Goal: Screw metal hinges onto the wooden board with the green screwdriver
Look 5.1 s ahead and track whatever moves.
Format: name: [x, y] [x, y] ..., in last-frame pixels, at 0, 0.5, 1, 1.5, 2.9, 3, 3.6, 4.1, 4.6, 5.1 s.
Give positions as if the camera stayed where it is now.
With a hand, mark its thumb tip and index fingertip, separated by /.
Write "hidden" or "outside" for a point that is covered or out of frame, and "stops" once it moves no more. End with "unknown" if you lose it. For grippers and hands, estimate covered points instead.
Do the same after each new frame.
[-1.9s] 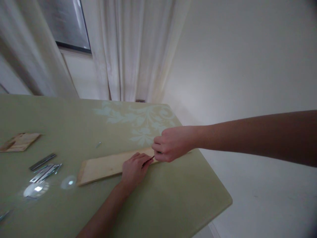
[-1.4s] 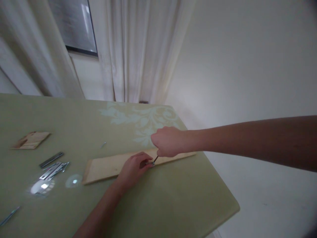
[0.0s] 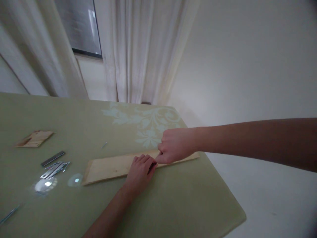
green-handled screwdriver: [159, 155] [158, 161] [159, 158] [159, 161] [165, 154] [167, 159] [163, 156] [157, 162] [164, 158] [155, 156]
right hand: [164, 156]/[166, 157] [161, 159]/[161, 155] [163, 157]/[164, 159] [165, 161]/[166, 162] [168, 158]/[167, 155] [171, 158]/[168, 157] [167, 158]/[164, 158] [165, 162]/[169, 165] [167, 161]/[166, 157] [146, 159]/[148, 155]

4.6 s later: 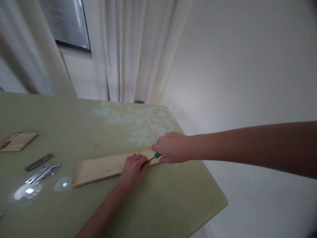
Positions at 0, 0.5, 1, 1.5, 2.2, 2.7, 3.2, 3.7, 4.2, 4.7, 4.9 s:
green-handled screwdriver: [157, 155] [149, 154] [156, 152] [155, 155] [156, 154] [157, 149] [156, 158] [156, 153] [158, 150] [155, 157] [157, 150]
right hand: [160, 158]/[159, 154] [141, 156]/[142, 153] [160, 150]/[151, 146] [154, 159]/[148, 152] [152, 157]/[150, 147] [154, 154]/[151, 144] [156, 162]/[147, 151] [154, 159]/[151, 146] [157, 155]/[155, 145] [156, 161]/[147, 151] [152, 157]/[154, 146]

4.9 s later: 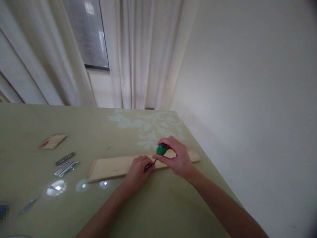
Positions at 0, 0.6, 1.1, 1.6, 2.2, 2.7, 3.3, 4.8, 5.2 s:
green-handled screwdriver: [160, 151] [157, 153] [169, 152] [155, 151] [154, 152] [151, 154] [146, 163] [153, 153] [149, 159]
left hand: [152, 166]/[154, 167] [152, 168]/[154, 168] [145, 171]/[149, 164] [147, 166]/[147, 167] [148, 165]/[148, 167] [148, 167]/[147, 167] [148, 166]/[148, 169] stops
right hand: [154, 157]/[156, 146] [158, 156]/[150, 148] [171, 148]/[173, 134] [156, 150]/[157, 138] [148, 158]/[153, 151] [153, 158]/[153, 151] [146, 158]/[148, 158] [156, 155]/[154, 154] [156, 155]/[156, 156]

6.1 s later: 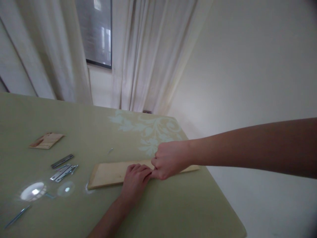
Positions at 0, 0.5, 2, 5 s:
green-handled screwdriver: [154, 169] [159, 165] [157, 163] [154, 168]
right hand: [160, 170]/[162, 170] [162, 166]/[161, 162] [159, 161]/[159, 160] [157, 168]/[156, 160]

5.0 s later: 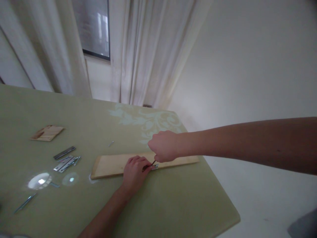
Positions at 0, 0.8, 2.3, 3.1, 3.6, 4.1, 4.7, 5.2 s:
green-handled screwdriver: [155, 160] [157, 155] [155, 161] [162, 156] [160, 156] [155, 162] [159, 162] [157, 154]
right hand: [158, 160]/[158, 153] [158, 157]/[158, 152] [163, 157]/[162, 158] [168, 156]/[166, 158] [164, 159]/[163, 158] [161, 160]/[164, 162] [163, 161]/[165, 162] [161, 157]/[161, 154]

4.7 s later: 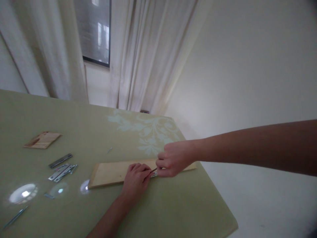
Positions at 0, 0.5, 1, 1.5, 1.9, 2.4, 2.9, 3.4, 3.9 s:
green-handled screwdriver: [158, 168] [156, 161] [161, 165] [156, 163] [158, 166] [153, 166] [159, 166] [165, 156] [163, 159]
right hand: [162, 167]/[163, 168] [160, 164]/[160, 160] [165, 164]/[166, 166] [159, 164]/[160, 160] [163, 166]/[164, 167] [154, 161]/[153, 157] [150, 151]/[148, 159] [154, 148]/[156, 161] [156, 154]/[149, 163]

